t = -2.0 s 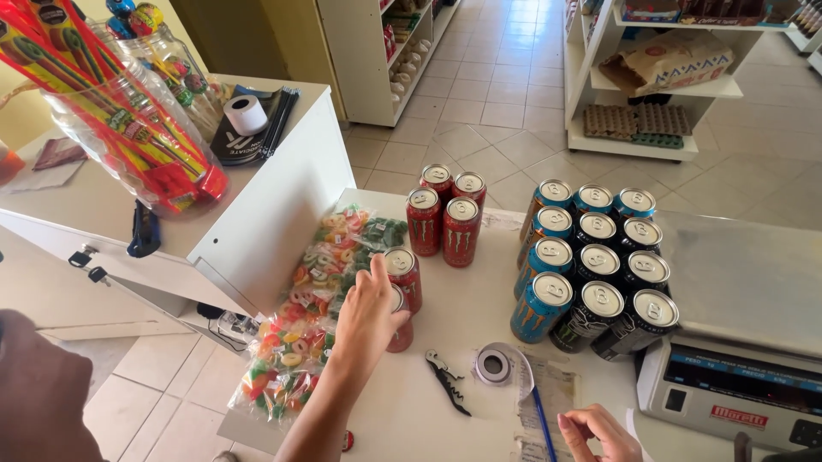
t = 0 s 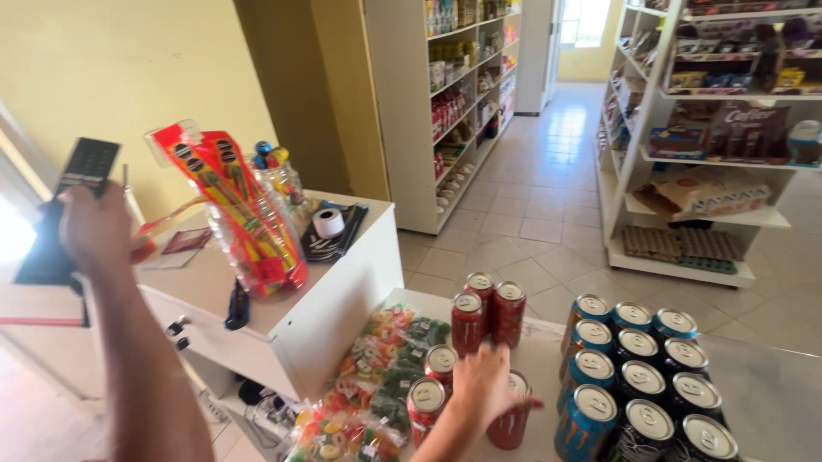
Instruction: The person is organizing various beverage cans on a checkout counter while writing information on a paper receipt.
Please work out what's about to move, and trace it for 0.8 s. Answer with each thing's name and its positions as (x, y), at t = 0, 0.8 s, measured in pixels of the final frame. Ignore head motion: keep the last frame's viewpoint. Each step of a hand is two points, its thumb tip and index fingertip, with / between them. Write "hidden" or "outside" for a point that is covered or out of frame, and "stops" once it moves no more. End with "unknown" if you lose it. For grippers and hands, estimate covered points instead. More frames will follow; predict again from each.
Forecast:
red Monster can: (509, 413) (490, 438)
left hand: (545, 410)/(501, 355) (391, 360)/(414, 317)
right hand: (244, 432)/(252, 415) (212, 389)/(250, 350)

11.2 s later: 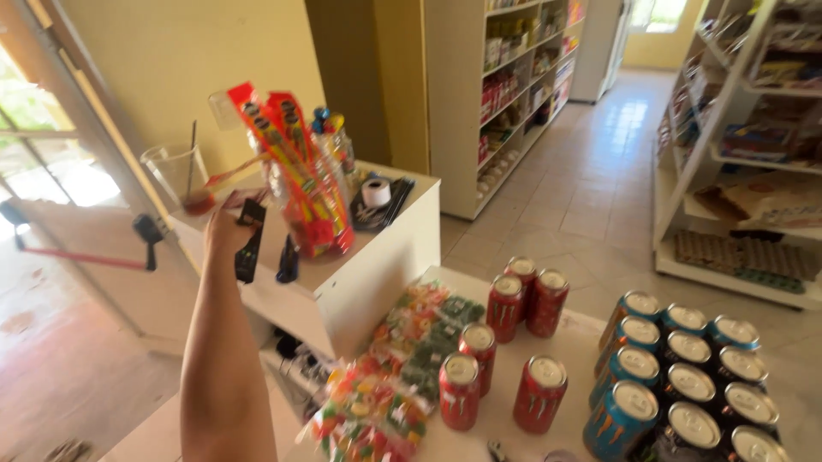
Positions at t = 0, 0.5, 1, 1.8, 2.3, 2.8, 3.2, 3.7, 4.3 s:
black remote control: (249, 240) (261, 236) (276, 243) hidden hidden hidden hidden hidden hidden
roll of white price labels: (560, 458) (560, 458) (560, 458) outside outside outside outside stops

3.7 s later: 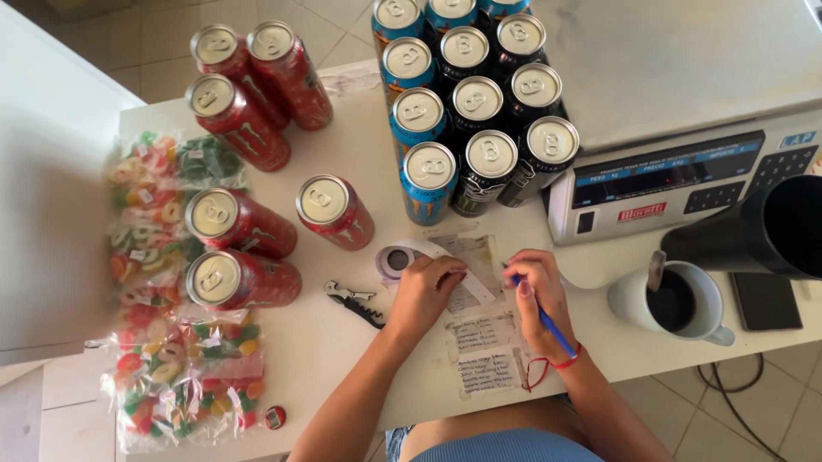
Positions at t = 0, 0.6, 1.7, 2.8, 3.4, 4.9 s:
blue ballpoint pen: (547, 322) (521, 298) (521, 298) (524, 298) (523, 297) (530, 284)
roll of white price labels: (397, 261) (397, 261) (396, 260) (397, 260) (396, 259) (408, 246)
right hand: (519, 278)/(506, 279) (471, 285)/(481, 288) (468, 286)/(479, 292) (475, 283)/(483, 290) (474, 283)/(481, 289) (484, 275)/(489, 275)

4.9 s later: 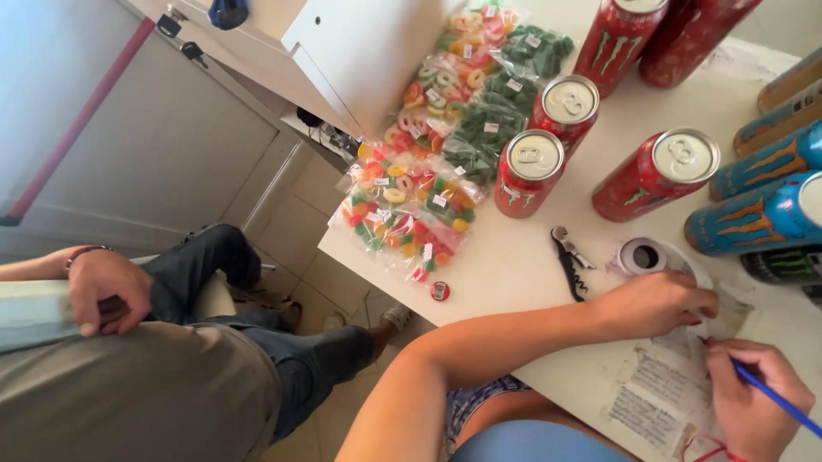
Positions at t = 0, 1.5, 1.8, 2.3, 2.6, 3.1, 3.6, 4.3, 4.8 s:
blue ballpoint pen: (771, 395) (760, 407) (761, 406) (763, 406) (808, 412) (757, 337) stops
roll of white price labels: (641, 258) (622, 263) (622, 263) (623, 264) (624, 262) (634, 264) stops
small white price sticker: hidden hidden hidden hidden hidden hidden (721, 349) (746, 336) (652, 218)
left hand: (697, 322)/(708, 315) (692, 324)/(704, 320) (694, 325)/(704, 320) (693, 325)/(705, 321) (697, 322)/(711, 321) (716, 339)/(726, 329) (731, 345)/(731, 327) (671, 283)/(693, 272) (622, 221)/(678, 164)
right hand: (713, 345)/(719, 350) (711, 345)/(716, 358) (717, 343)/(723, 358) (718, 341)/(725, 357) (758, 364)/(757, 383) (720, 361)/(739, 356) (728, 356)/(727, 350) (746, 339)/(743, 338) (650, 220)/(658, 220)

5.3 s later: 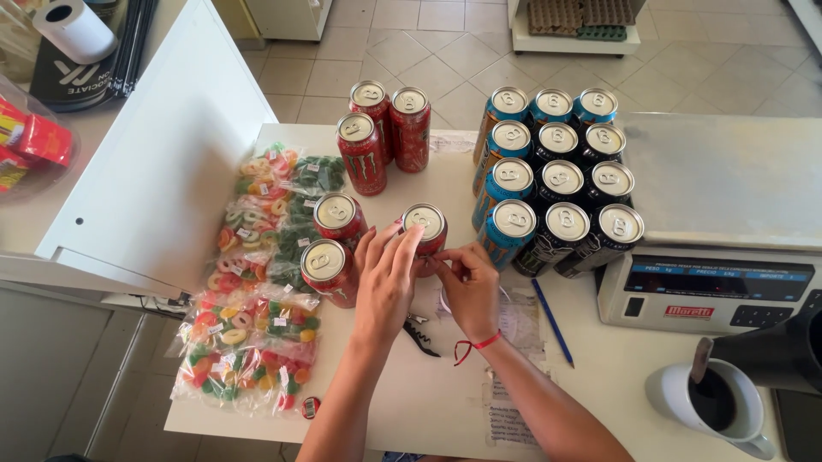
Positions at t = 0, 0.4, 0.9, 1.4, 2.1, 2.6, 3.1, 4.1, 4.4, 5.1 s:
red Monster can: (424, 239) (423, 243) (422, 242) (425, 246) (368, 201) stops
red Monster can: (362, 154) (362, 154) (362, 154) (362, 154) (362, 154) (366, 154) (394, 170) (422, 228) stops
blue ballpoint pen: (552, 322) (552, 322) (552, 322) (552, 322) (552, 322) (552, 322) (552, 322) (552, 311) (593, 328) (551, 405)
left hand: (421, 256)/(418, 227) (411, 251)/(421, 233) (435, 253)/(424, 235) (452, 247)/(418, 211) (378, 192)/(351, 111) (390, 182)/(340, 91) (415, 165)/(385, 153) (535, 334)/(537, 294) (521, 334)/(528, 312) (520, 331)/(521, 316)
right hand: (431, 260)/(436, 257) (462, 282)/(468, 267) (516, 333)/(520, 318) (551, 361)/(555, 346) (587, 368)/(589, 366) (583, 369)/(585, 368) (600, 380)/(600, 380) (563, 342)/(570, 345) (562, 346)/(572, 338) (537, 354)/(537, 364)

